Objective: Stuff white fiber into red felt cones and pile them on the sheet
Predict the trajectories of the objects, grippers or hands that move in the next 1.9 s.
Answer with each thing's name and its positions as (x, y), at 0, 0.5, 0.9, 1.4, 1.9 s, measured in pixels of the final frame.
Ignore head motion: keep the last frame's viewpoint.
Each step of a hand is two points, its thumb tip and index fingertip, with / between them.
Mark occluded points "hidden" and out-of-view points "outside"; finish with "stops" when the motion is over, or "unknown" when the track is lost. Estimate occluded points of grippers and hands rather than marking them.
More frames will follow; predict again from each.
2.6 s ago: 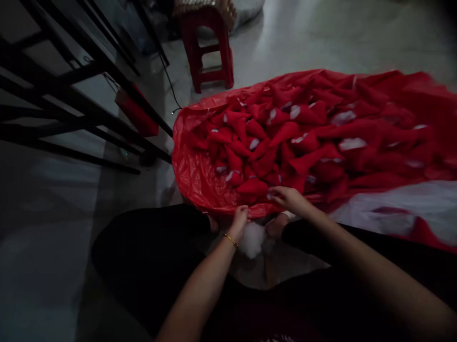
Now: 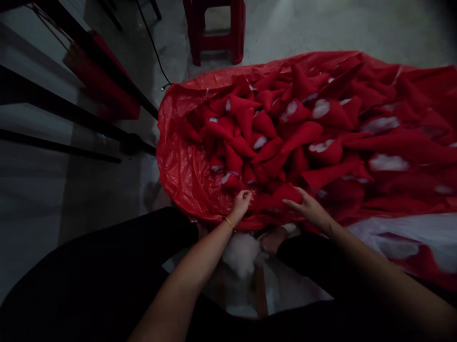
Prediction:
red felt cone: (280, 199) (269, 205) (269, 205) (265, 202) (269, 218)
red felt cone: (231, 181) (231, 181) (235, 180) (241, 195) (246, 210)

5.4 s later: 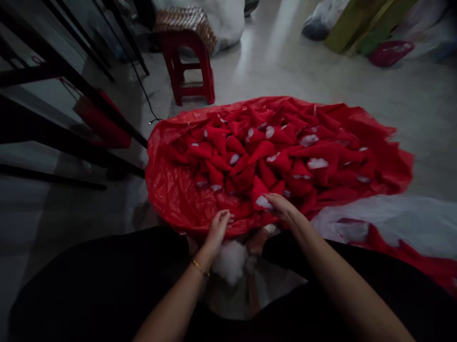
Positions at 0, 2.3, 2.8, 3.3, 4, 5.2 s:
red felt cone: hidden (228, 250) (226, 240) (224, 238) (224, 238) (222, 232)
tuft of white fiber: hidden (241, 242) (251, 230) (230, 241) (229, 239) (225, 245)
left hand: (230, 214)/(232, 213) (234, 255)/(233, 254) (220, 228)/(222, 228) (221, 227)/(221, 224) (220, 225)/(225, 224) (216, 221)/(219, 220)
right hand: (256, 193)/(257, 199) (238, 230)/(238, 235) (254, 224)/(254, 222) (231, 250)/(222, 241) (235, 241)/(236, 237) (231, 249)/(221, 240)

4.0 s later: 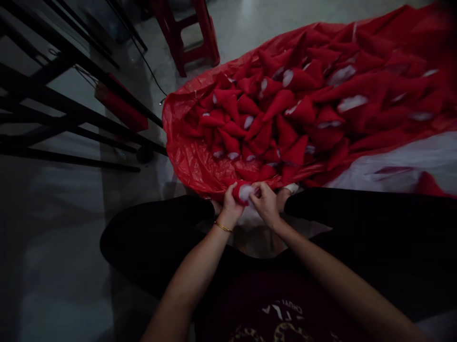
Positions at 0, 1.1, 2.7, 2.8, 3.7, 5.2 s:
left hand: (237, 183)/(241, 182) (233, 180)/(236, 179) (243, 182)/(241, 178) (243, 183)/(242, 179) (245, 181)/(244, 180) (254, 189)/(251, 182)
right hand: (252, 194)/(253, 191) (249, 201)/(240, 195) unknown

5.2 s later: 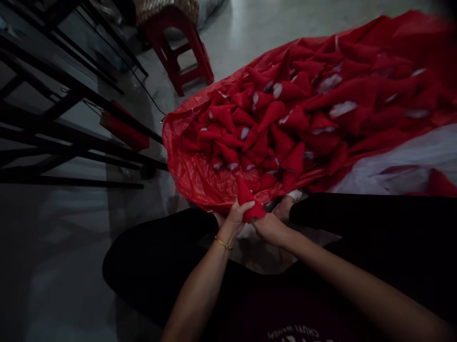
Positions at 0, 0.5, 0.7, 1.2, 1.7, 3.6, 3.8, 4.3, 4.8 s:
red felt cone: (248, 202) (249, 201) (247, 199) (255, 199) (251, 201) (250, 183) stops
left hand: (254, 202)/(251, 193) (245, 195)/(250, 189) (249, 196)/(252, 191) (248, 191)/(259, 194) (240, 190)/(242, 193) (253, 191)/(254, 191) (256, 187)/(257, 189) (256, 184)/(258, 187) (259, 184)/(258, 187)
right hand: (258, 226)/(247, 221) (257, 222)/(249, 217) (257, 224)/(250, 220) (256, 208)/(249, 211) (259, 217)/(249, 209) unknown

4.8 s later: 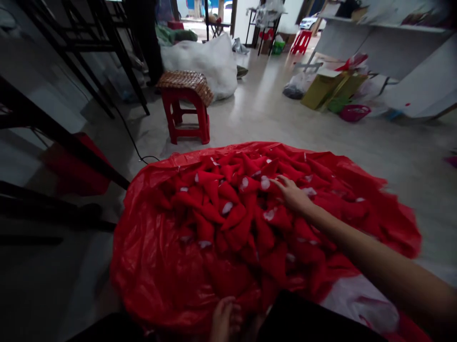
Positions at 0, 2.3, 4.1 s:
left hand: (236, 299)/(234, 301) (235, 268)/(239, 256) (243, 176)/(244, 172)
right hand: (283, 197)/(275, 184) (284, 212)/(276, 207) unknown

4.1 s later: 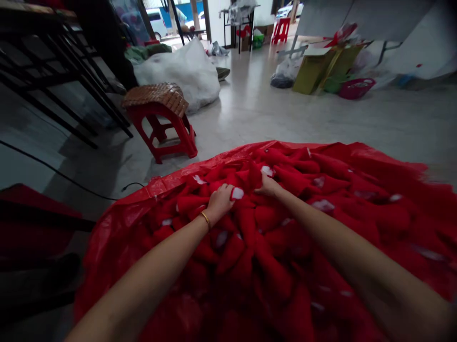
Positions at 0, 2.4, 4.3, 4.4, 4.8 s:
red felt cone: (241, 199) (253, 262) hidden hidden hidden
red felt cone: hidden hidden (247, 234) (249, 224) (240, 220)
left hand: (232, 198)/(234, 192) (255, 262)/(251, 249) (253, 276)/(255, 263) (256, 237)/(241, 218) (244, 224)/(238, 214)

